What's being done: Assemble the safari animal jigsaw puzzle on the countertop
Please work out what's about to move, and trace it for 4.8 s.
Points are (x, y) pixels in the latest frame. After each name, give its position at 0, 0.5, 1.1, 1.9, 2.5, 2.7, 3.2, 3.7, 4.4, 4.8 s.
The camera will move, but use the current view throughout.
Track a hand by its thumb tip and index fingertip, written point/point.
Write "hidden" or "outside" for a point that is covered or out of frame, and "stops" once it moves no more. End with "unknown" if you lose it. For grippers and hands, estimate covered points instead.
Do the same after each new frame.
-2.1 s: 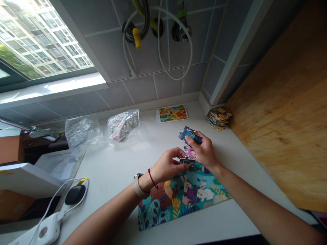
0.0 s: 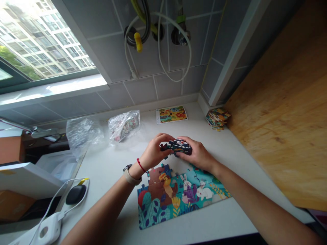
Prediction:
thick stack of puzzle pieces: (180, 146) (181, 146) (179, 146) (178, 150) (181, 147) (191, 135) (201, 128) (199, 130) (196, 131) (195, 132)
partly assembled animal jigsaw puzzle: (180, 193) (180, 193) (180, 193) (180, 193) (180, 193) (180, 193) (180, 192) (173, 194) (171, 201) (171, 201)
left hand: (171, 150)/(174, 142) (175, 150)/(176, 143) (179, 147)/(173, 133) (184, 163)/(175, 132) (178, 150)/(174, 130) (183, 154)/(180, 137) (199, 196)/(201, 168) (184, 190)/(187, 170) (187, 164)/(184, 151) (184, 164)/(185, 148)
right hand: (177, 153)/(176, 139) (177, 153)/(177, 139) (176, 153)/(175, 140) (175, 160)/(174, 146) (175, 153)/(177, 143) (183, 140)/(189, 132) (194, 129)/(199, 128) (193, 130)/(198, 128) (190, 132)/(195, 129) (189, 133)/(194, 130)

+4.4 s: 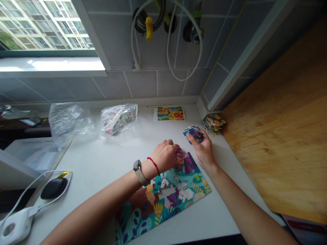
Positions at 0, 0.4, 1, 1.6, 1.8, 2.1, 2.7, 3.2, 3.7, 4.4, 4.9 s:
bunch of purple and teal puzzle pieces: (181, 158) (182, 158) (178, 155) (182, 159) (183, 161) (184, 161) (184, 162) (185, 163) (190, 175) (193, 177) (200, 193)
left hand: (180, 165)/(178, 151) (177, 164)/(180, 149) (172, 160)/(176, 146) (183, 169)/(174, 149) (183, 171)/(176, 153) (182, 170)/(179, 155) (180, 172)/(176, 153) (179, 168)/(181, 160) (190, 188)/(186, 175) (187, 184)/(194, 176) (199, 204)/(203, 194)

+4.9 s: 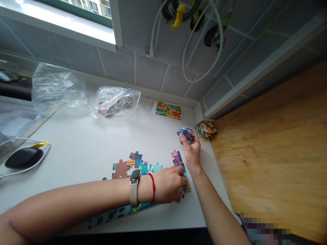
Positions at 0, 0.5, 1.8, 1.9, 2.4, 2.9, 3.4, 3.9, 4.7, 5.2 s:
bunch of purple and teal puzzle pieces: (181, 189) (180, 188) (184, 179) (182, 188) (181, 193) (180, 193) (184, 191) (186, 195) (180, 155) (180, 155)
single purple puzzle piece: (176, 157) (180, 149) (182, 150) (182, 150) (182, 150) (182, 150) (182, 150) (182, 150) hidden hidden
left hand: (177, 198)/(184, 190) (177, 205)/(188, 173) (179, 191)/(186, 181) (175, 198)/(183, 189) (177, 198)/(177, 192) (174, 197)/(179, 191) (184, 200)/(186, 193) (186, 203)/(187, 192) (179, 164)/(181, 153) (180, 163)/(182, 152)
right hand: (181, 134)/(185, 133) (181, 134)/(186, 133) (186, 133)/(189, 133) (185, 133)/(189, 133) (184, 133)/(188, 133) (184, 133)/(188, 133) (184, 134)/(188, 133) (184, 133)/(187, 133) (188, 132)/(191, 133) (185, 133)/(188, 134)

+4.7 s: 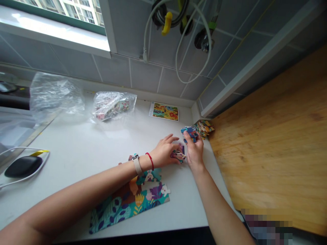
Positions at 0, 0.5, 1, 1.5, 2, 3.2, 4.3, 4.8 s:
thick stack of puzzle pieces: (190, 133) (186, 135) (189, 134) (190, 134) (189, 134) (200, 157) (192, 145) (170, 135)
bunch of purple and teal puzzle pieces: (179, 154) (179, 155) (178, 160) (183, 166) (183, 167) (184, 163) (179, 158) hidden
left hand: (179, 164)/(180, 153) (180, 162)/(180, 152) (176, 162)/(180, 159) (184, 178)/(180, 167) (184, 179)/(181, 164) (183, 172)/(181, 159) (180, 170)/(184, 149) (170, 147)/(170, 127)
right hand: (185, 131)/(189, 133) (182, 133)/(186, 134) (189, 131)/(188, 132) (191, 130)/(189, 131) (191, 131)/(186, 133) (198, 155)/(198, 153) (186, 146)/(190, 139) (172, 135)/(170, 127)

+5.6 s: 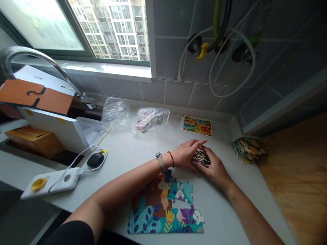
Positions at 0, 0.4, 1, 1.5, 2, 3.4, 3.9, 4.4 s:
thick stack of puzzle pieces: (202, 156) (199, 156) (209, 154) (225, 153) (221, 178) (214, 152) (203, 148) (202, 150)
clear plastic bag: (116, 112) (116, 112) (123, 102) (183, 157) (180, 151) (212, 150) (208, 150) (206, 152)
left hand: (201, 172)/(206, 140) (147, 122)/(142, 121) (118, 111)/(120, 109) (163, 143)/(172, 147) (178, 158)/(174, 156) (222, 179)/(214, 181) (219, 173)/(209, 170) (188, 157)/(192, 137)
right hand: (193, 161)/(196, 147) (192, 161)/(196, 145) (202, 156)/(206, 144) (222, 148)/(220, 143) (226, 179)/(201, 161) (221, 147)/(212, 143) (204, 155)/(206, 142) (226, 157)/(222, 157)

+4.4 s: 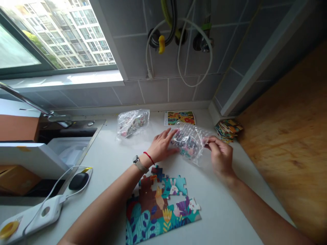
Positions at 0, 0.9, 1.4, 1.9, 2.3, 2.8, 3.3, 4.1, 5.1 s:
thick stack of puzzle pieces: (186, 141) (178, 138) stops
clear plastic bag: (189, 142) (180, 140) stops
small bunch of teal rabbit puzzle pieces: (175, 186) (175, 185) (176, 180) (176, 174) (179, 173) (181, 173) (174, 175) (173, 175) (172, 178)
brown puzzle piece: hidden hidden hidden hidden hidden (147, 192) (150, 196) (148, 191) (152, 180)
left hand: (176, 150)/(176, 131) (152, 181)/(156, 168) (154, 169)/(157, 168) (169, 174)/(172, 165) (168, 180)/(174, 165) (168, 181)/(177, 162) (148, 196)/(148, 181) (148, 183)/(147, 181) (149, 179)/(153, 179)
right hand: (208, 142)/(204, 142) (175, 194)/(169, 178) (178, 184)/(174, 176) (178, 180)/(173, 170) (184, 179)/(177, 169) (186, 170)/(184, 168) (177, 170)/(177, 167) (174, 182)/(167, 169) (169, 183)/(161, 174)

